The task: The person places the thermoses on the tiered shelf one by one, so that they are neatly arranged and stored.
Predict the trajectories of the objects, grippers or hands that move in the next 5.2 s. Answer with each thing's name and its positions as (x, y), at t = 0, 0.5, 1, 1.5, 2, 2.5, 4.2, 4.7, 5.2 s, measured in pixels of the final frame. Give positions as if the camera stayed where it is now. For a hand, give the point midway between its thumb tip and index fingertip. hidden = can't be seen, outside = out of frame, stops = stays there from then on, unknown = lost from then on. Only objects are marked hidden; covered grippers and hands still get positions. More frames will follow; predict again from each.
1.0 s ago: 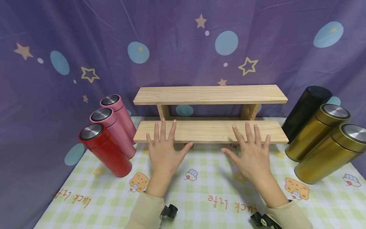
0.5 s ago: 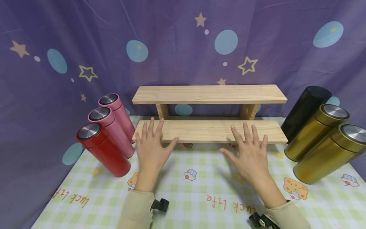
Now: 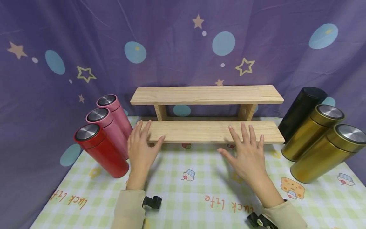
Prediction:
left hand: (153, 129) (144, 129) (141, 131) (141, 132) (145, 135) stops

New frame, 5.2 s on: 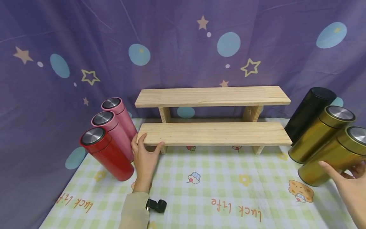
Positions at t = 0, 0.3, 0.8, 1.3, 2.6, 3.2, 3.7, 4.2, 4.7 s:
gold thermos: (336, 156) (335, 157) (331, 152) (321, 141) (287, 107) (274, 90) (267, 77) (265, 66) (260, 62)
right hand: (333, 156) (332, 157) (329, 153) (318, 145) (281, 108) (269, 89) (263, 72) (261, 61) (256, 54)

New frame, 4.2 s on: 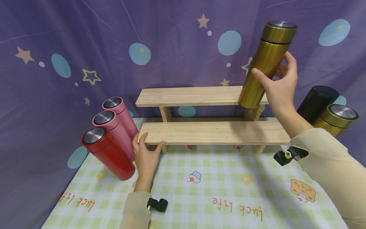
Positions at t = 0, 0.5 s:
right hand: (263, 60) (258, 53)

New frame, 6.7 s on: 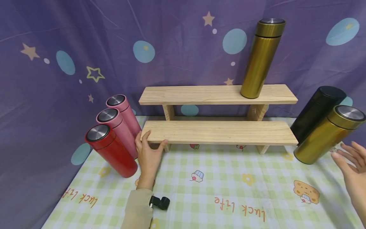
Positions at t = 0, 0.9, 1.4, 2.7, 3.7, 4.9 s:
gold thermos: (328, 135) (328, 135) (328, 135) (329, 136) (337, 139) (316, 123)
right hand: (340, 149) (333, 139) (328, 137) (324, 138) (335, 138) (311, 125)

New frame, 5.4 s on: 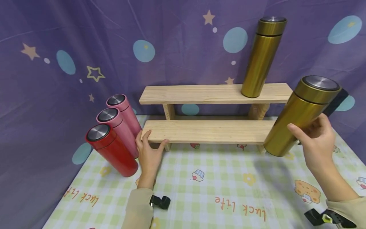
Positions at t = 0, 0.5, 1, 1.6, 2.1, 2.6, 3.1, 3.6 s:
gold thermos: (299, 116) (278, 111) (268, 98) (252, 89) (242, 78) (236, 67) (230, 63) (231, 60)
right hand: (293, 118) (272, 111) (262, 99) (245, 88) (236, 78) (231, 65) (226, 61) (227, 57)

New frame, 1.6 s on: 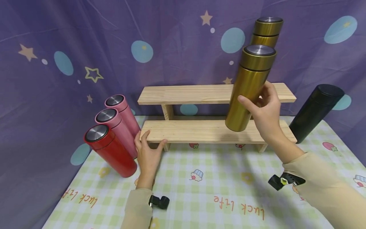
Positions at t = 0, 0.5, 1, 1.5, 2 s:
gold thermos: (249, 88) (239, 78) (233, 67) (227, 63) (228, 60)
right hand: (243, 88) (234, 78) (229, 65) (224, 61) (225, 57)

